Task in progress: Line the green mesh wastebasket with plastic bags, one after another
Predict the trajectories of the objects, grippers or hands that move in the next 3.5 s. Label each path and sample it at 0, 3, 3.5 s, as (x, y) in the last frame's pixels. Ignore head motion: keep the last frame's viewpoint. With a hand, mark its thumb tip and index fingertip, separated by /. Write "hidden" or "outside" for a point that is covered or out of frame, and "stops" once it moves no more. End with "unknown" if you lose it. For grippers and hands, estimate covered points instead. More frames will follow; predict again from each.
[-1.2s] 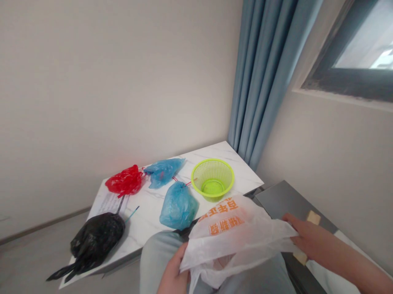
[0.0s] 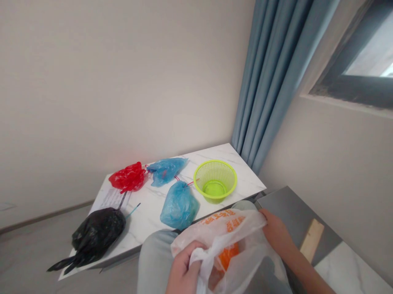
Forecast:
white plastic bag with orange print: (224, 247) (213, 182) (215, 181)
left hand: (204, 255)/(210, 257) (201, 172)/(201, 173) (200, 182)/(205, 171)
right hand: (266, 224)/(255, 218) (228, 168)/(227, 168) (236, 182)/(233, 178)

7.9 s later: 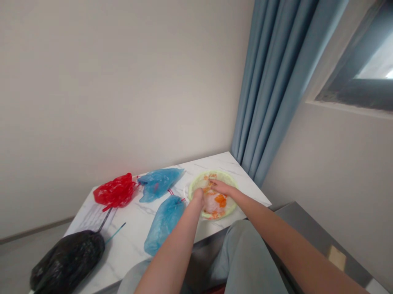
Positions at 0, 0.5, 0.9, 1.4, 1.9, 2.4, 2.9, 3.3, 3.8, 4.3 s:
right hand: (212, 188)/(207, 181) (219, 177)/(216, 173) (231, 185)/(229, 180) stops

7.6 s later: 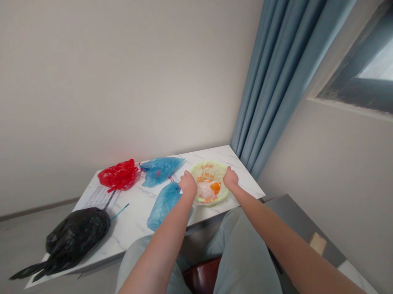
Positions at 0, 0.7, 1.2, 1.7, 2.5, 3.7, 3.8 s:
white plastic bag with orange print: (209, 185) (209, 186) (211, 188) (210, 190) (208, 193) (212, 193) (212, 193)
green mesh wastebasket: (209, 185) (209, 185) (211, 187) (211, 189) (210, 192) (213, 193) (214, 193)
left hand: (186, 178)/(186, 176) (188, 177)/(188, 175) (193, 170)/(186, 169) (189, 192)/(191, 194) (194, 200)/(198, 198) (183, 191)/(183, 190) (186, 198)/(188, 198)
right hand: (228, 175)/(228, 170) (229, 176)/(229, 171) (233, 176)/(230, 179) (234, 177)/(231, 176) (229, 178)/(225, 178) (240, 177)/(241, 185) (242, 175)/(240, 180)

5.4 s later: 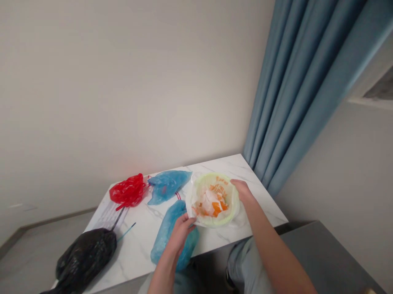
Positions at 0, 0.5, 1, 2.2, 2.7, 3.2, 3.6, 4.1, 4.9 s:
green mesh wastebasket: (215, 201) (213, 199) (214, 200) (209, 199) (209, 202) (209, 205) (210, 203) stops
left hand: (198, 218)/(199, 215) (183, 188)/(188, 195) unknown
right hand: (231, 182)/(229, 182) (234, 181)/(230, 186) (236, 186)/(232, 188) (228, 188)/(226, 189) (237, 192)/(238, 197) (241, 180)/(236, 185) (234, 187)/(233, 190) (233, 184)/(232, 187) (234, 181)/(234, 183)

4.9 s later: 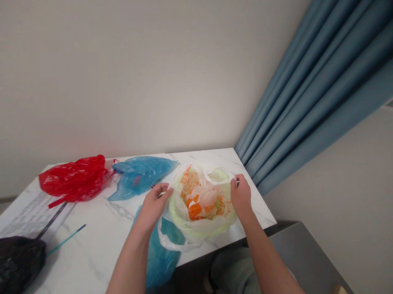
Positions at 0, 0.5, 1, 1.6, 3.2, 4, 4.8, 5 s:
white plastic bag with orange print: (201, 202) (202, 201) (203, 199) (209, 194) (216, 204) (213, 203) (209, 199) (209, 199)
green mesh wastebasket: (203, 205) (204, 204) (205, 201) (216, 194) stops
left hand: (174, 188)/(171, 188) (178, 206)/(176, 215) (175, 194)/(171, 200) (175, 189)/(175, 194) (211, 200)/(218, 190) (207, 190)/(207, 189) (200, 190)/(200, 186) (202, 194)/(205, 194)
right hand: (235, 179)/(233, 180) (233, 189)/(232, 195) (237, 195)/(240, 199) (225, 187)/(225, 201) (226, 182)/(225, 181) (210, 188)/(207, 192) (210, 201)/(207, 203) (207, 202)/(207, 206)

